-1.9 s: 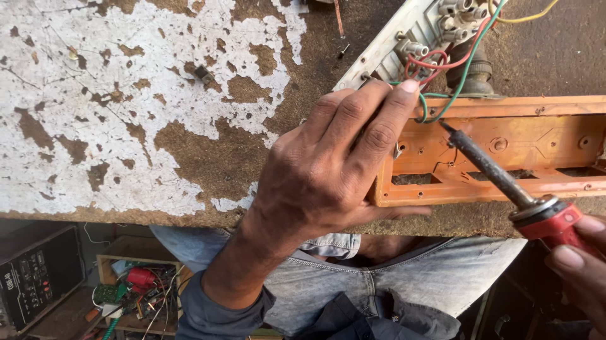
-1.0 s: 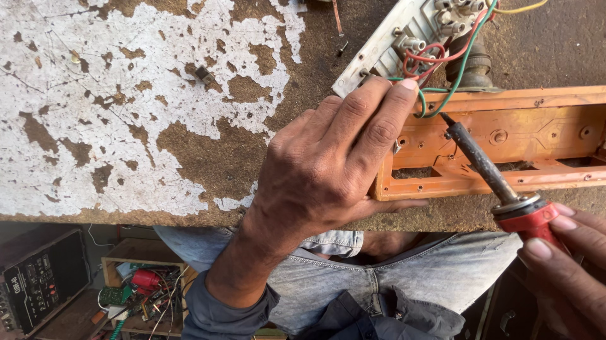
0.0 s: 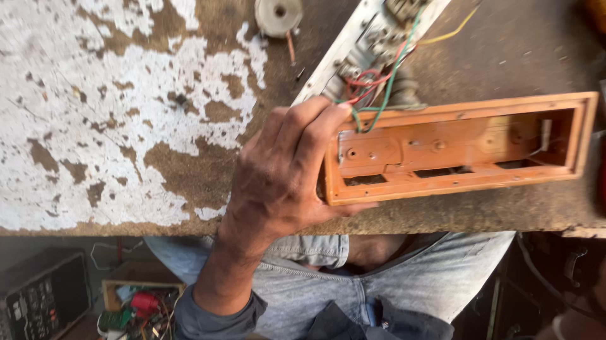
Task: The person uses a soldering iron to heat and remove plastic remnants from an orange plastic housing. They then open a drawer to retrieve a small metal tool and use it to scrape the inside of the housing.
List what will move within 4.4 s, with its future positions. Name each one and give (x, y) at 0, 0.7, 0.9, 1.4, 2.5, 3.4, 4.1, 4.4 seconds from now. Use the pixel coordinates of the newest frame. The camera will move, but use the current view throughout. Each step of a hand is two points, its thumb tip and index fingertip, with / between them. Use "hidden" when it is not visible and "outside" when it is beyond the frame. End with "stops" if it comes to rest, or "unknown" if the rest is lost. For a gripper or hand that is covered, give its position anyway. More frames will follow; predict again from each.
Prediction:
red-handled soldering iron: hidden (587, 201) (605, 192) (599, 199) (583, 173) (581, 178) (572, 174) (572, 176)
orange plastic housing: (459, 148) (466, 137) (464, 136) (495, 137) (455, 131) stops
left hand: (375, 208)/(341, 109) (358, 193)/(344, 96) (357, 191)/(343, 95) (403, 225)/(391, 107) (485, 124)/(481, 92) (488, 131)/(484, 90) (487, 123)/(483, 90) (487, 110)/(487, 86)
right hand: (573, 237)/(597, 223) outside outside outside (605, 216)/outside (596, 221)/(605, 204) (587, 214)/(595, 200) (575, 219)/(587, 209)

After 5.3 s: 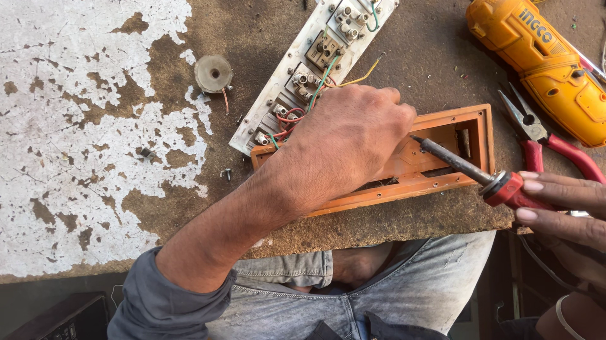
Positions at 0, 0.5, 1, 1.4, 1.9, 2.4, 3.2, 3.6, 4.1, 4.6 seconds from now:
red-handled soldering iron: (505, 189) (508, 184) (503, 184) (503, 186) (509, 183) (513, 180) outside outside (530, 194) (505, 194)
left hand: (399, 149)/(391, 125) (400, 152)/(388, 127) (400, 156)/(388, 127) (395, 139)/(389, 128) (395, 137)/(387, 130) (401, 153)/(392, 128) (428, 141)/(419, 111) (474, 127)/(442, 131) (470, 128)/(442, 127) (467, 138)/(439, 126)
right hand: (527, 225)/(524, 209) (527, 216)/(526, 206) (526, 218)/(524, 205) (531, 217)/(527, 226) (525, 218)/(531, 207) (530, 217)/(534, 193) outside outside (571, 232)/(571, 205) (523, 231)/(523, 204)

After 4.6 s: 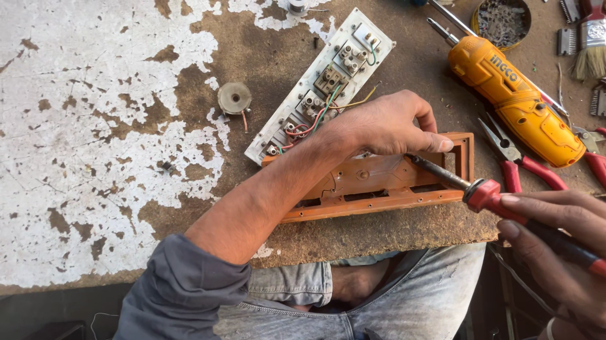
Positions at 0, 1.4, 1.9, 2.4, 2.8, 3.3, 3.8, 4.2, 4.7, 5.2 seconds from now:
red-handled soldering iron: (484, 195) (478, 197) (475, 195) (475, 200) (475, 197) (474, 202) (472, 201) (486, 205) (494, 204) (481, 197)
right hand: (501, 227)/(499, 202) (491, 227)/(490, 228) (493, 221)/(500, 199) (486, 228)/(491, 229) (492, 220)/(499, 204) (488, 229)/(491, 216) (486, 236)/(490, 235) (506, 231)/(513, 207) (513, 235)/(520, 216) (496, 224)/(500, 222)

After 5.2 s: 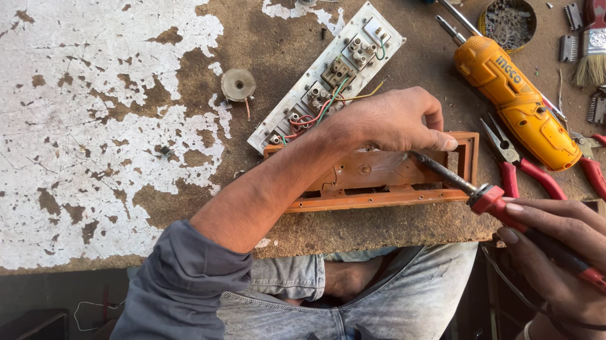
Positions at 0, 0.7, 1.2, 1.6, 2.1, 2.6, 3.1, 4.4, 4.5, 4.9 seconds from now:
red-handled soldering iron: (487, 199) (476, 204) (474, 206) (472, 208) (475, 207) (476, 208) (478, 206) (478, 202) (483, 199) (480, 203)
right hand: (500, 227)/(505, 225) (490, 233)/(496, 235) (494, 237)/(495, 215) (486, 242)/(491, 226) (492, 237)/(494, 209) (497, 245)/(495, 222) (497, 239)/(500, 235) (503, 228)/(504, 208) (508, 225)/(508, 207) (510, 227)/(506, 205)

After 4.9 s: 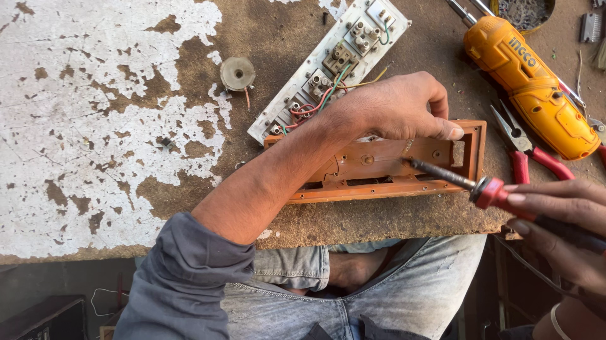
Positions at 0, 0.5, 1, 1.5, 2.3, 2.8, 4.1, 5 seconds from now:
red-handled soldering iron: (489, 193) (492, 191) (491, 191) (492, 191) (493, 183) (494, 183) (536, 199) outside
right hand: (520, 217)/(517, 194) (520, 213)/(520, 190) (521, 216)/(516, 194) (526, 215)/(520, 188) (519, 208)/(520, 184) (521, 210)/(523, 188) (560, 222)/(555, 217) outside

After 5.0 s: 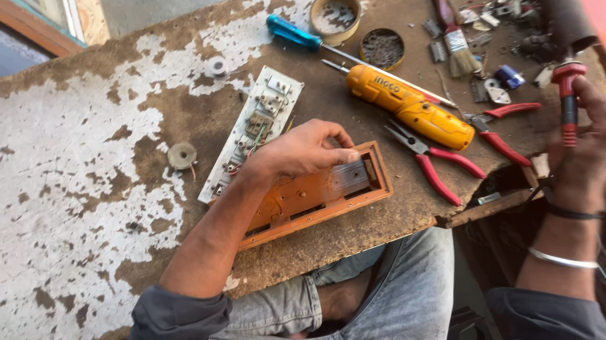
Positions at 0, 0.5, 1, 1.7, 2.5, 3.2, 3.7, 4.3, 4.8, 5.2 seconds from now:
left hand: (357, 157)/(349, 150) (357, 158)/(346, 151) (357, 152)/(347, 147) (348, 147)/(349, 143) (355, 149)/(348, 145) (356, 147)/(344, 136) (335, 177)/(320, 158) (324, 174)/(322, 166) (326, 171)/(329, 160) (332, 181)/(331, 154)
right hand: (565, 122)/(580, 109) (392, 204)/(404, 176) (331, 216)/(344, 175) (329, 230)/(334, 185) (380, 177)/(387, 175) (342, 221)/(354, 192) (363, 185)/(388, 138) (382, 173)/(389, 140) (394, 168)/(399, 138) (393, 167)/(398, 137)

